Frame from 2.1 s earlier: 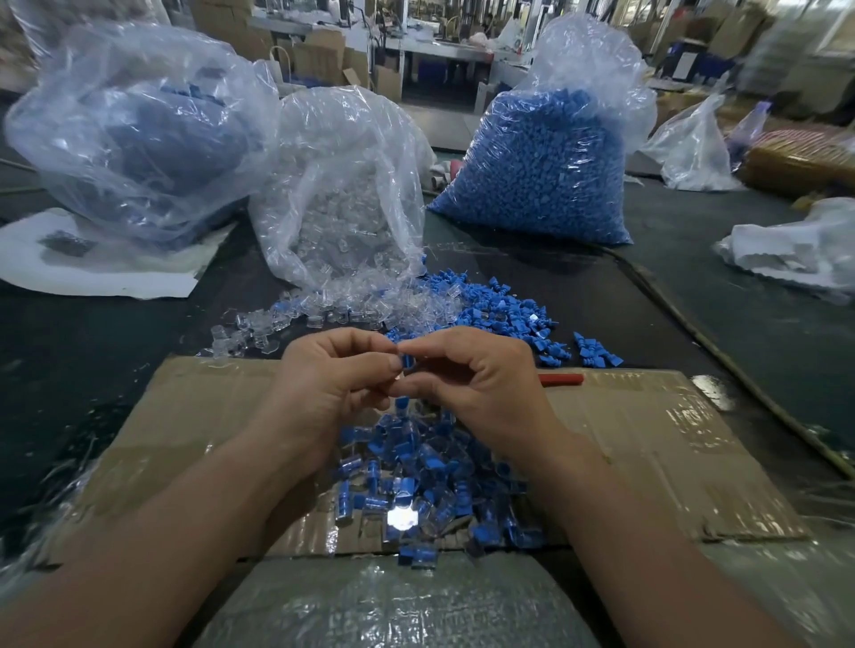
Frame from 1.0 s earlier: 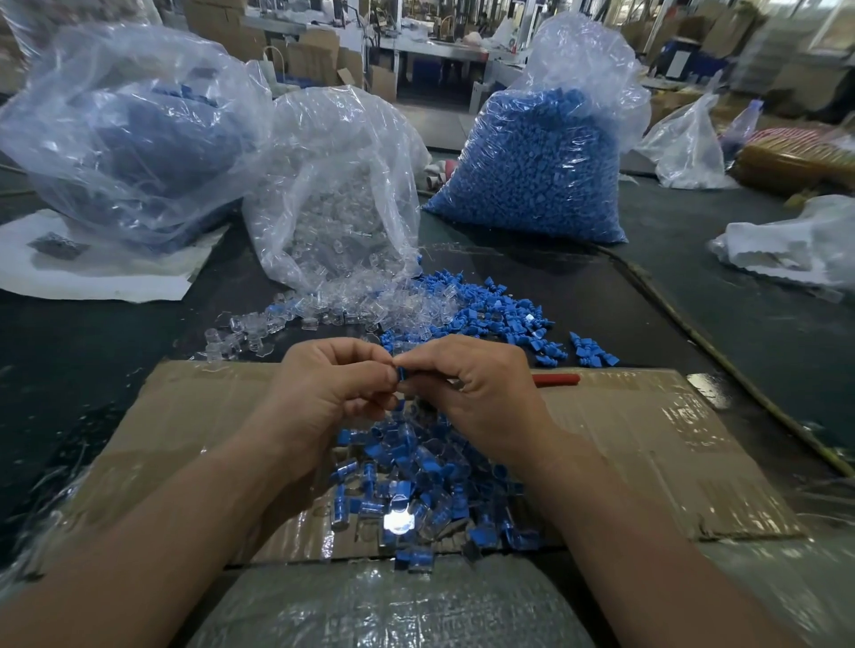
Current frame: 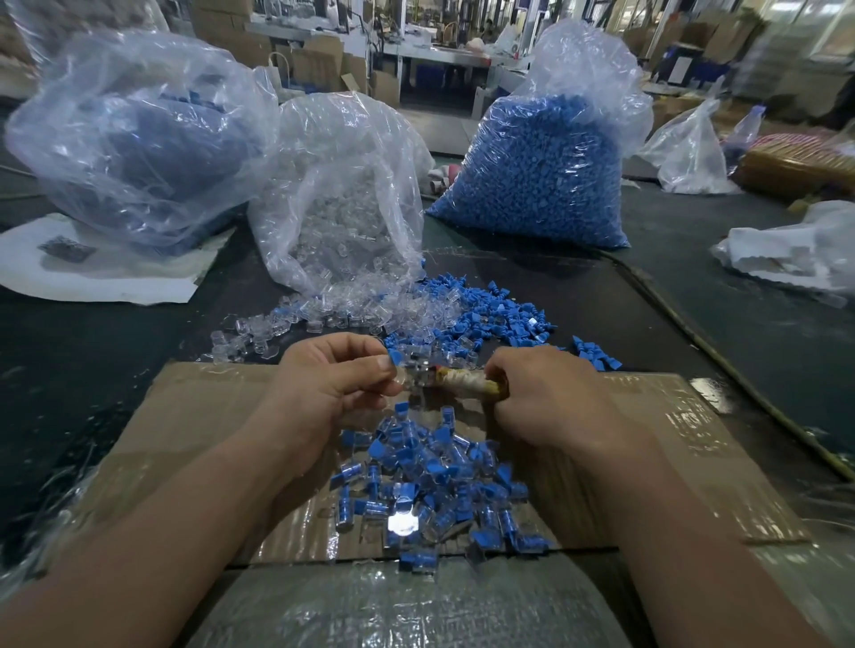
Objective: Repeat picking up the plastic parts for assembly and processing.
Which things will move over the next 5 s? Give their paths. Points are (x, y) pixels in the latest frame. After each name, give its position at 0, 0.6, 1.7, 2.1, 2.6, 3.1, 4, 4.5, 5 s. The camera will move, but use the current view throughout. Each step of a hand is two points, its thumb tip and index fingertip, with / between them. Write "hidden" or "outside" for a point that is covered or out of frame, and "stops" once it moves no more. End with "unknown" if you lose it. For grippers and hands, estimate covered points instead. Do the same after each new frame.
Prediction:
pliers with red and taped handles: (474, 382) (458, 363) (448, 372) (489, 386) (489, 407) (497, 414) stops
blue and clear plastic assembly: (397, 361) (383, 342) (378, 345) (418, 382) hidden hidden hidden hidden hidden
clear plastic shell: hidden hidden hidden hidden hidden hidden (379, 343) (405, 354) (416, 361)
small blue plastic insert: hidden hidden hidden hidden hidden hidden hidden (533, 347) (468, 322)
left hand: (393, 373)/(389, 362) (377, 350)/(375, 342) (379, 347)/(378, 344) (413, 376)/(414, 370) (356, 340)/(371, 317) (372, 348)/(386, 326) (391, 353)/(383, 338) (411, 370)/(408, 343) (427, 384)/(428, 342)
right hand: (484, 393)/(479, 376) (445, 379)/(459, 358) (439, 389)/(447, 372) (472, 412)/(479, 382) (469, 423)/(480, 384) (467, 392)/(483, 384) (533, 345)/(534, 331) (529, 337)/(530, 338) (458, 328)/(450, 312)

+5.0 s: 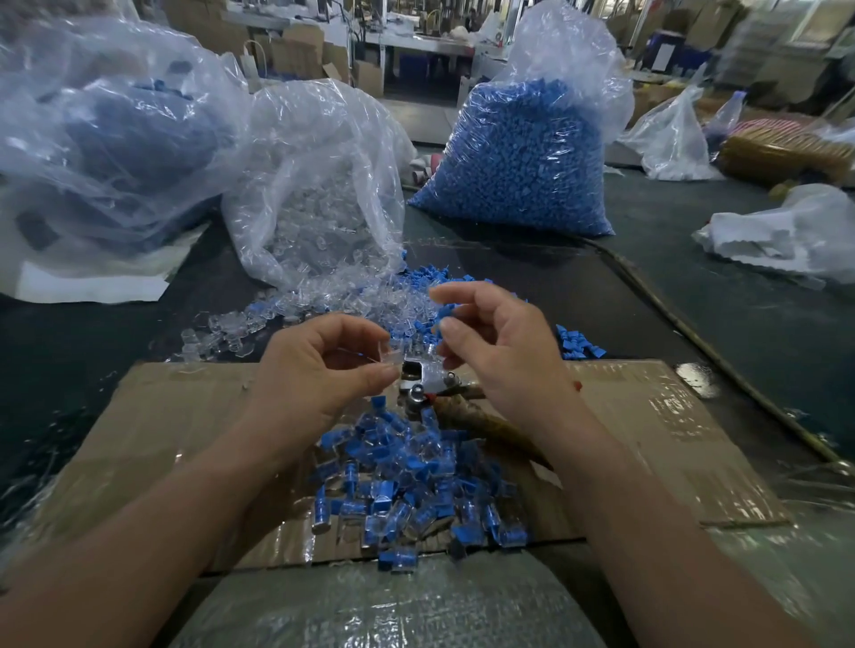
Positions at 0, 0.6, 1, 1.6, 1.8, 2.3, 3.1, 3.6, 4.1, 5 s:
clear plastic shell: (390, 354) (380, 347) (397, 357) (393, 352) (395, 355) (390, 361) (394, 381) (404, 387) (401, 372) (386, 363)
small blue plastic insert: (444, 313) (405, 344) (403, 350) (401, 347) (400, 353) (394, 356) (396, 378) (408, 386) (405, 369) (384, 356)
left hand: (402, 378)/(402, 335) (391, 368)/(387, 334) (402, 368)/(399, 355) (384, 352)/(390, 352) (397, 367)/(391, 359) (385, 365)/(395, 352) (394, 382)/(404, 374) (398, 389)/(408, 380) (393, 381)/(407, 363) (379, 368)/(380, 359)
right hand: (434, 319)/(425, 302) (401, 348)/(402, 335) (400, 353)/(399, 340) (398, 350)/(402, 340) (392, 355)/(400, 356) (383, 374)/(380, 336) (401, 389)/(385, 360) (397, 402)/(404, 378) (398, 382)/(392, 349) (472, 414)/(467, 366)

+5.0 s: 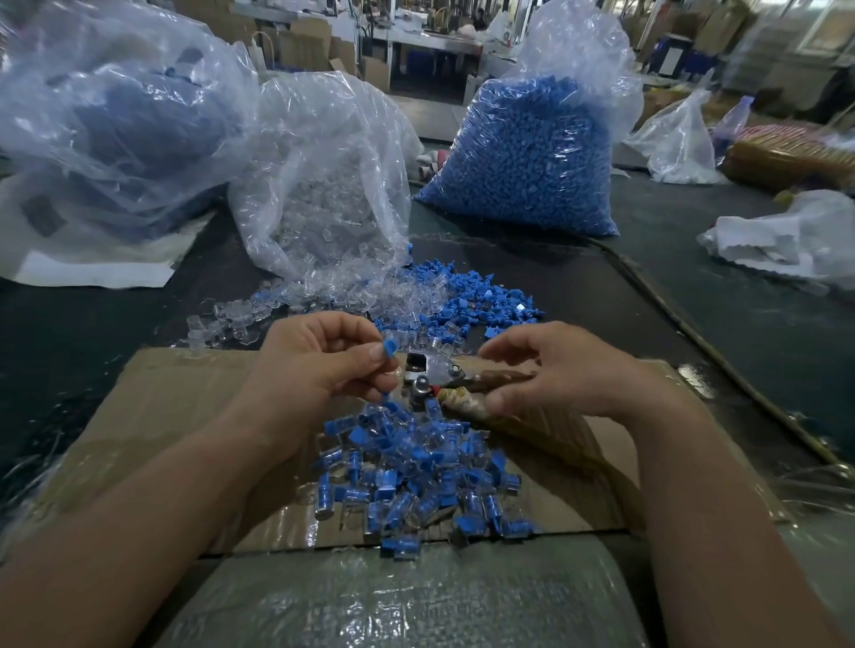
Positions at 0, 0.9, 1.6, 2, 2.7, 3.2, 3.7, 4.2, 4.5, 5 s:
pliers with red and taped handles: (478, 394) (483, 334) (439, 348) (440, 353) (431, 356) (462, 360) (456, 385) (469, 394) stops
clear plastic shell: (390, 353) (380, 334) (371, 322) (371, 324) (362, 325) (391, 347) hidden hidden hidden hidden
small blue plastic insert: (389, 346) (377, 332) (366, 320) (365, 321) (358, 322) (391, 340) hidden hidden hidden hidden
left hand: (383, 358)/(384, 349) (374, 344)/(372, 336) (361, 328)/(361, 322) (364, 331)/(362, 323) (354, 329)/(355, 326) (381, 344)/(388, 338) (406, 359)/(411, 354) (288, 320)/(284, 281) (300, 334)/(318, 319) (314, 341)/(319, 306)
right hand: (474, 407)/(470, 359) (481, 349)/(482, 335) (425, 367)/(430, 343) (425, 370)/(430, 353) (421, 375)/(427, 358) (457, 376)/(449, 355) (435, 412)/(443, 355) (441, 366)/(451, 362) stops

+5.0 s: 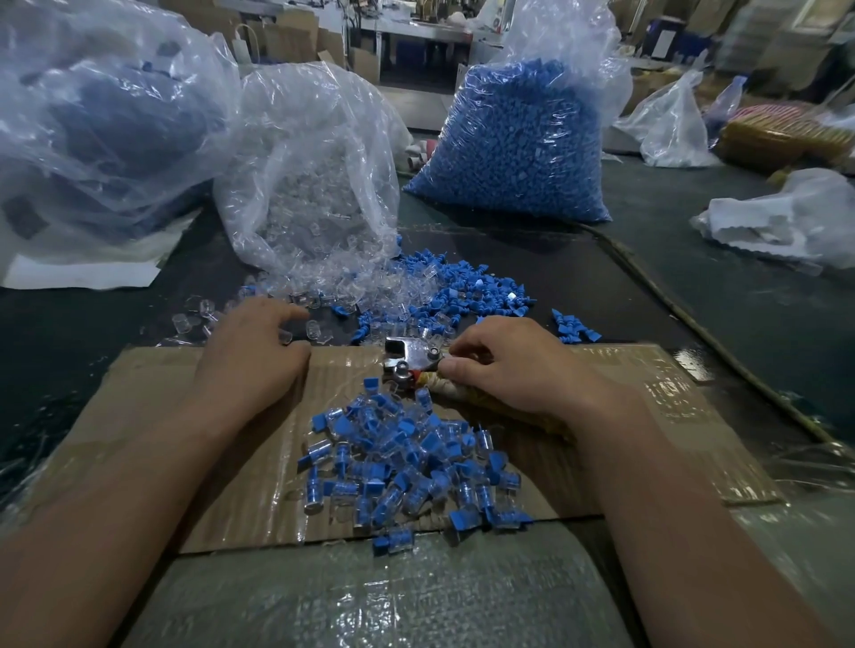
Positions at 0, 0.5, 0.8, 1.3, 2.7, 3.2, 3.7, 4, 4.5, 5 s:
clear plastic shell: (314, 330) (316, 330) (330, 323) (367, 327) (381, 338) (384, 342) (386, 342) (382, 345) (390, 349) (386, 354)
small blue plastic insert: hidden hidden hidden (485, 322) (390, 326) (390, 331) (391, 335) (384, 343) (392, 346) (389, 353)
left hand: (303, 336)/(308, 300) (316, 331)/(320, 306) (327, 327)/(334, 299) (371, 334)/(376, 314) (383, 345)/(390, 327) (375, 350)/(388, 333) (379, 346)/(393, 338) (388, 358)/(389, 349) (380, 367)/(387, 350) (383, 366)/(384, 357)
right hand: (432, 357)/(440, 353) (431, 356)/(440, 352) (476, 308)/(474, 314) (476, 321)/(471, 299) (392, 327)/(383, 314) (387, 346)/(386, 322) (381, 353)/(382, 330) (372, 361)/(372, 338) (384, 355)/(380, 328) (379, 367)/(376, 336)

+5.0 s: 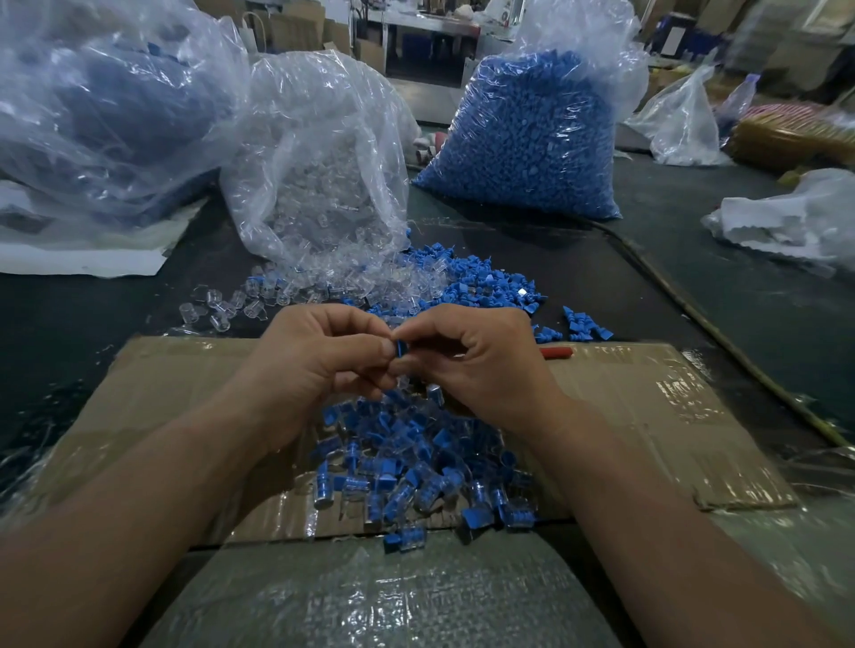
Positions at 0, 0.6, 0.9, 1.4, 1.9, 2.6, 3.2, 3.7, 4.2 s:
pliers with red and taped handles: (556, 351) (474, 377) (464, 367) (478, 324) (437, 328) (436, 338) (430, 339) (453, 355) (455, 375)
clear plastic shell: (398, 349) (385, 336) (383, 333) (377, 322) (367, 304) (366, 306) (362, 308) (401, 342) hidden
small blue plastic insert: (401, 347) (385, 328) (382, 326) (375, 317) (362, 300) (361, 302) (358, 304) (406, 337) hidden
left hand: (395, 361)/(396, 352) (380, 341)/(378, 330) (377, 339)/(376, 329) (370, 331)/(370, 319) (362, 313)/(361, 304) (363, 310)/(361, 306) (360, 310)/(361, 309) (392, 340)/(403, 325) (378, 321)/(387, 319)
right hand: (390, 361)/(387, 330) (475, 411)/(462, 343) (465, 394)/(465, 358) (484, 337)/(485, 320) (419, 343)/(439, 326) (416, 352)/(436, 338) (415, 349)/(429, 338) (439, 373)/(444, 346) (436, 407)/(441, 348)

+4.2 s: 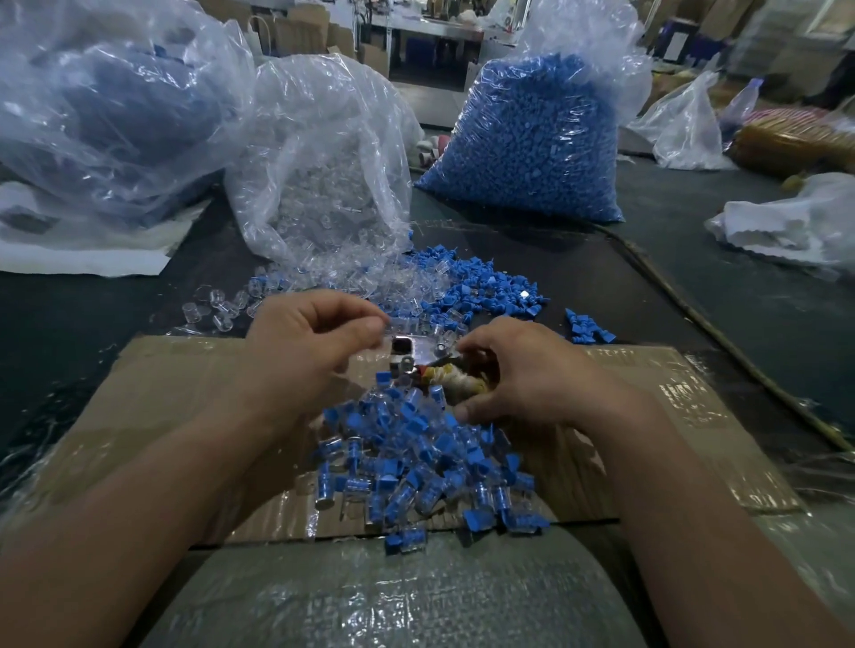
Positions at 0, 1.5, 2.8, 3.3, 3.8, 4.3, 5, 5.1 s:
pliers with red and taped handles: (457, 377) (439, 377) stops
clear plastic shell: hidden (402, 320) (406, 342) (393, 335) (396, 336) (400, 338) stops
small blue plastic insert: hidden hidden hidden (412, 320) (404, 333) stops
left hand: (380, 322)/(389, 321) (398, 333)/(421, 300) (412, 356)/(417, 332) (413, 350)/(408, 324) (413, 350)/(419, 326) (413, 354)/(415, 327) (412, 354)/(411, 329) (412, 357)/(409, 332)
right hand: (438, 409)/(443, 350) (437, 312)/(433, 271) (437, 307)/(422, 291) (413, 318)/(406, 311) (400, 328)/(409, 335) (399, 329)/(417, 349) (406, 345)/(399, 291) (408, 349)/(400, 293)

